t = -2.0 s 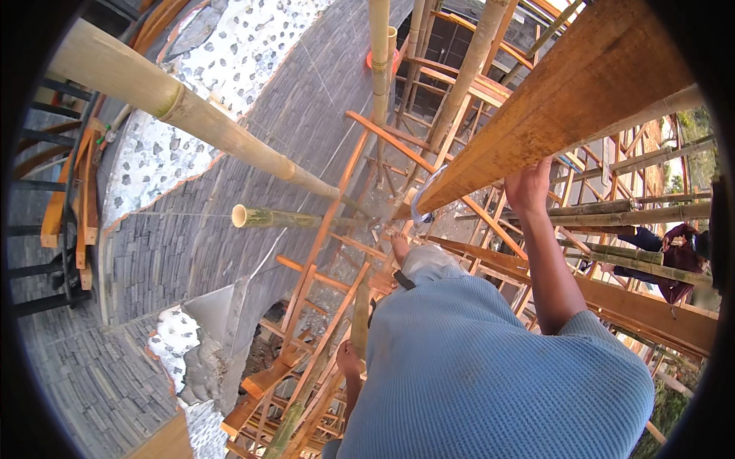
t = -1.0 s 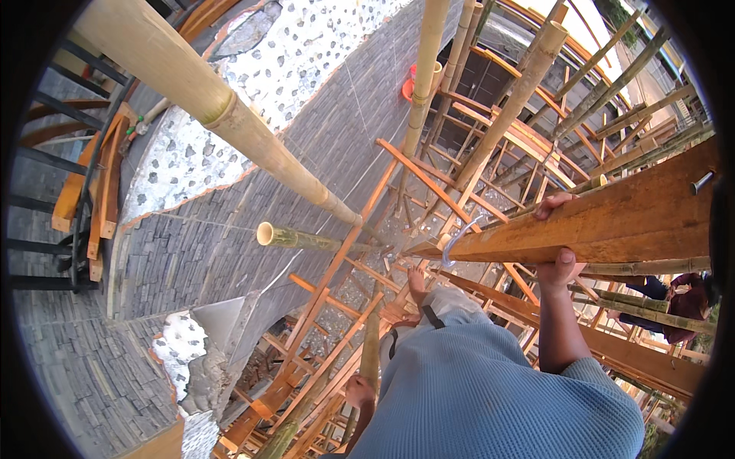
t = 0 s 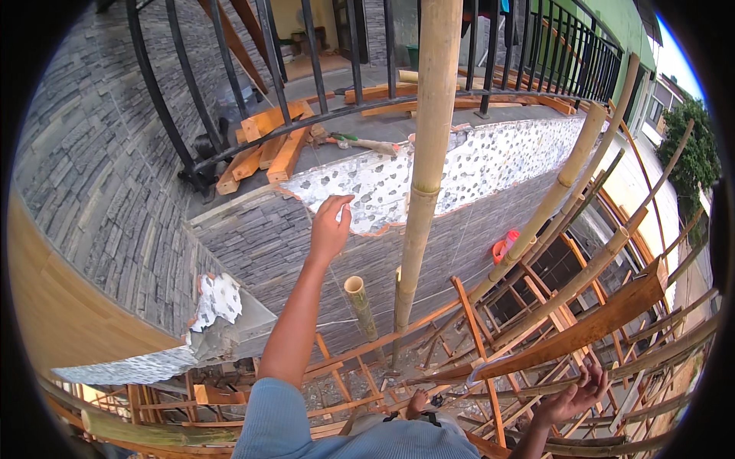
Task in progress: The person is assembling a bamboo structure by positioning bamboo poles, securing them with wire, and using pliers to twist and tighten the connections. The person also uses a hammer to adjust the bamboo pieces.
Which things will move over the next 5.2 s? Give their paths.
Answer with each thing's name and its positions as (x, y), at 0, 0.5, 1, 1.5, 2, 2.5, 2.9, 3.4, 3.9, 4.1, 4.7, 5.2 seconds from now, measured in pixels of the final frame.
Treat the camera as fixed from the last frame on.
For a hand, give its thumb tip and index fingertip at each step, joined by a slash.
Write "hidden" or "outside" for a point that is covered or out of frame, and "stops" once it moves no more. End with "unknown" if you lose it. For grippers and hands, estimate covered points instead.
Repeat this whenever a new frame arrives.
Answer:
left hand: (349, 207)/(353, 200) (356, 242)/(361, 236) (356, 399)/(355, 398) (364, 399)/(361, 398) (384, 396)/(381, 394) (383, 405)/(382, 403) (371, 400)/(371, 398) (367, 395)/(366, 393) (435, 387)/(432, 392) (430, 387)/(422, 396) (375, 383)/(373, 387) (350, 432)/(354, 439)
right hand: (572, 382)/(597, 364) (458, 445)/(457, 441) (447, 418)/(446, 412) (423, 434)/(422, 428) (423, 420)/(425, 413) (430, 425)/(432, 418) (440, 435)/(441, 427) (450, 449)/(452, 441) (444, 402)/(449, 398) (441, 397)/(445, 393) (421, 331)/(419, 323) (351, 176)/(347, 172)

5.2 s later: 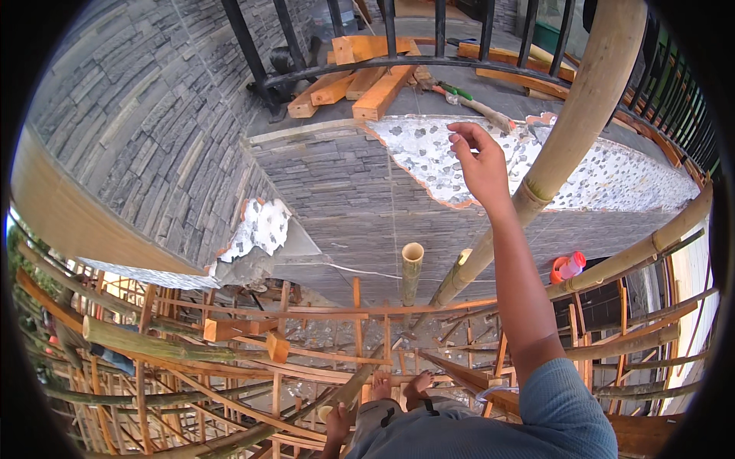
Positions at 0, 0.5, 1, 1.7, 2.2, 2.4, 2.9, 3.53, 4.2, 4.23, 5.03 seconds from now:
claw hammer with wrapped orange handle: (471, 106) (471, 106) (471, 106) (471, 106) (454, 97) (456, 96) (436, 117) (439, 408) (426, 454) (427, 455) (475, 436)
left hand: (345, 402)/(346, 409) (334, 395)/(334, 393) (309, 395)/(313, 399) (315, 394)/(315, 397) (315, 394)/(318, 401) (316, 395)/(320, 402) (312, 395)/(316, 402) (315, 392)/(314, 394) (340, 396)/(335, 398) (339, 396)/(335, 398) (364, 333)/(365, 334)
right hand: (453, 145)/(449, 138) (534, 240)/(526, 237) (580, 215)/(589, 206) (439, 80)/(456, 79) (465, 85)/(480, 82) (464, 99)/(474, 98) (436, 136)/(446, 137) (431, 409)/(441, 407) outside/(421, 458) outside/(422, 458) (472, 435)/(476, 436)

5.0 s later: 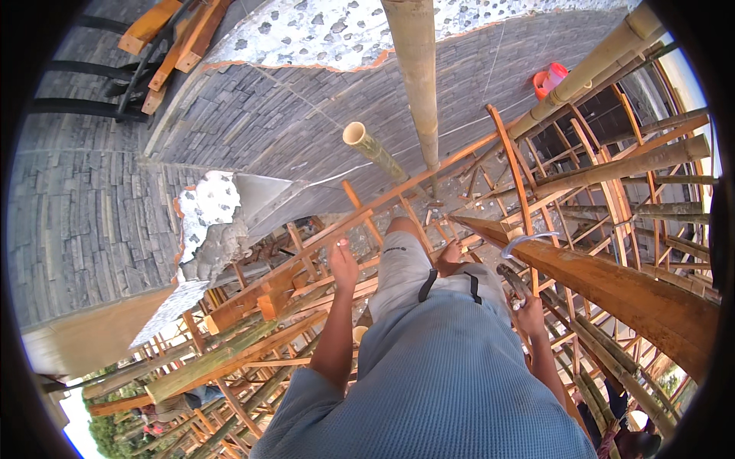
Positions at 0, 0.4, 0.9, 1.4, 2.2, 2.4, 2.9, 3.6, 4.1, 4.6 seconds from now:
claw hammer with wrapped orange handle: (518, 301) (518, 279) (502, 280) (489, 298) (469, 272) (443, 262) (435, 247) (438, 212) (437, 206) (432, 220)
small metal nail: hidden (427, 125) (411, 155) (357, 160) hidden hidden hidden hidden hidden hidden
left hand: (341, 243)/(346, 242) (447, 119)/(441, 113) (410, 153)/(404, 154) (357, 162)/(358, 160) (376, 144)/(378, 144) (372, 147)/(375, 147) (432, 171)/(433, 172) (431, 148)/(429, 144) (430, 186)/(429, 185) (432, 193)/(430, 193)
right hand: (513, 303)/(518, 301) (515, 286)/(518, 280) (503, 288)/(507, 272) (484, 292)/(492, 291) (463, 262)/(471, 265) (437, 251)/(452, 254) (429, 239)/(435, 241) (443, 197)/(442, 202) (438, 192)/(442, 196) (437, 206)/(438, 211)

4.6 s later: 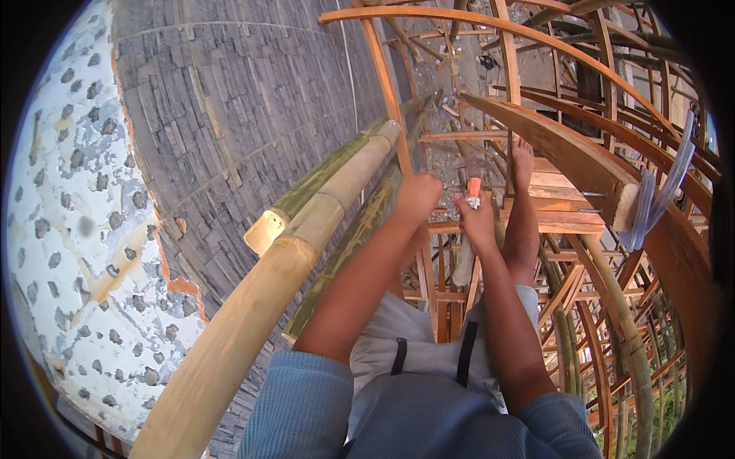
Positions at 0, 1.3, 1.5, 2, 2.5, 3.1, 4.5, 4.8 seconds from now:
claw hammer with wrapped orange handle: (473, 204) (455, 174) (454, 167) (427, 168) (436, 164) (424, 167) (427, 168) (438, 166)
left hand: (433, 189)/(432, 190) (408, 145)/(409, 145) (403, 140)/(404, 141) stops
right hand: (457, 195)/(466, 194) (447, 166)/(450, 169) (447, 161)/(450, 165) (423, 157)/(424, 162) (429, 153)/(431, 159) (422, 155)/(425, 161) (424, 158)/(427, 163) (429, 154)/(431, 160)

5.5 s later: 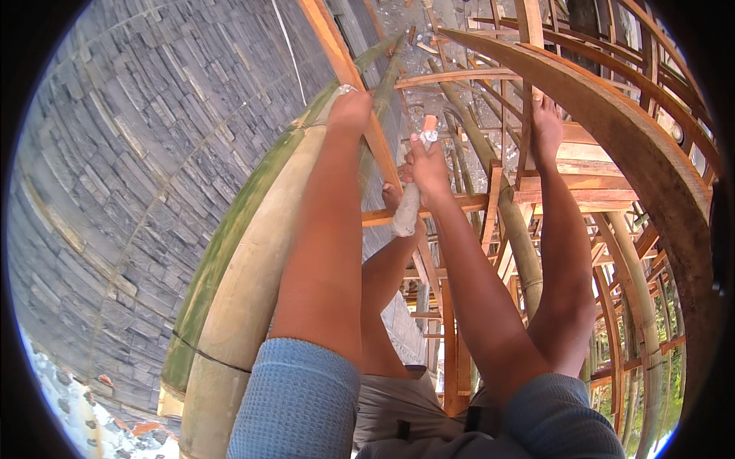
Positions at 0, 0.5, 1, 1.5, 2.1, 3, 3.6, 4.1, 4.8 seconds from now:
claw hammer with wrapped orange handle: (424, 153) (424, 149) (421, 148) (422, 144) (457, 155) (427, 141) (427, 144) (398, 161) (410, 155)
left hand: (363, 111)/(364, 107) (364, 111)/(366, 107) (364, 112)/(365, 106) (365, 110)/(364, 105) (400, 150)/(399, 139) (247, 152)/(269, 155) (251, 145)/(269, 156) (267, 142)/(292, 131) (283, 146)/(287, 132)
right hand: (415, 135)/(420, 145) (409, 134)/(416, 142) (400, 136)/(409, 143) (411, 130)/(415, 138) (445, 139)/(450, 143) (416, 124)/(419, 134) (421, 125)/(423, 136) (395, 142)/(401, 148) (397, 138)/(403, 145)

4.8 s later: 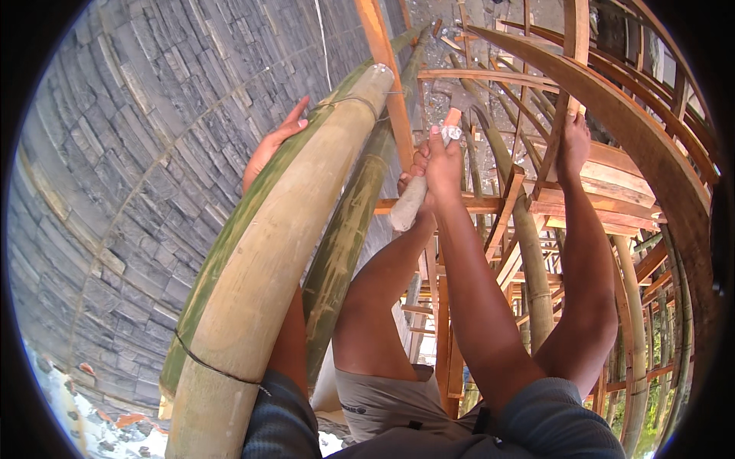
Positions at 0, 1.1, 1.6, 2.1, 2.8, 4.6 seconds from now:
claw hammer with wrapped orange handle: (440, 149) (419, 151) (409, 162) (442, 157) (413, 153) (507, 161)
left hand: (303, 121)/(307, 107) (301, 124)/(322, 115) (300, 128)/(320, 120) (298, 127)/(317, 120) (299, 123)/(320, 115) (238, 186)/(255, 160)
right hand: (429, 129)/(433, 137) (414, 129)/(418, 138) (414, 140)/(417, 149) (428, 138)/(433, 142) (397, 141)/(402, 144) (504, 164)/(514, 158)

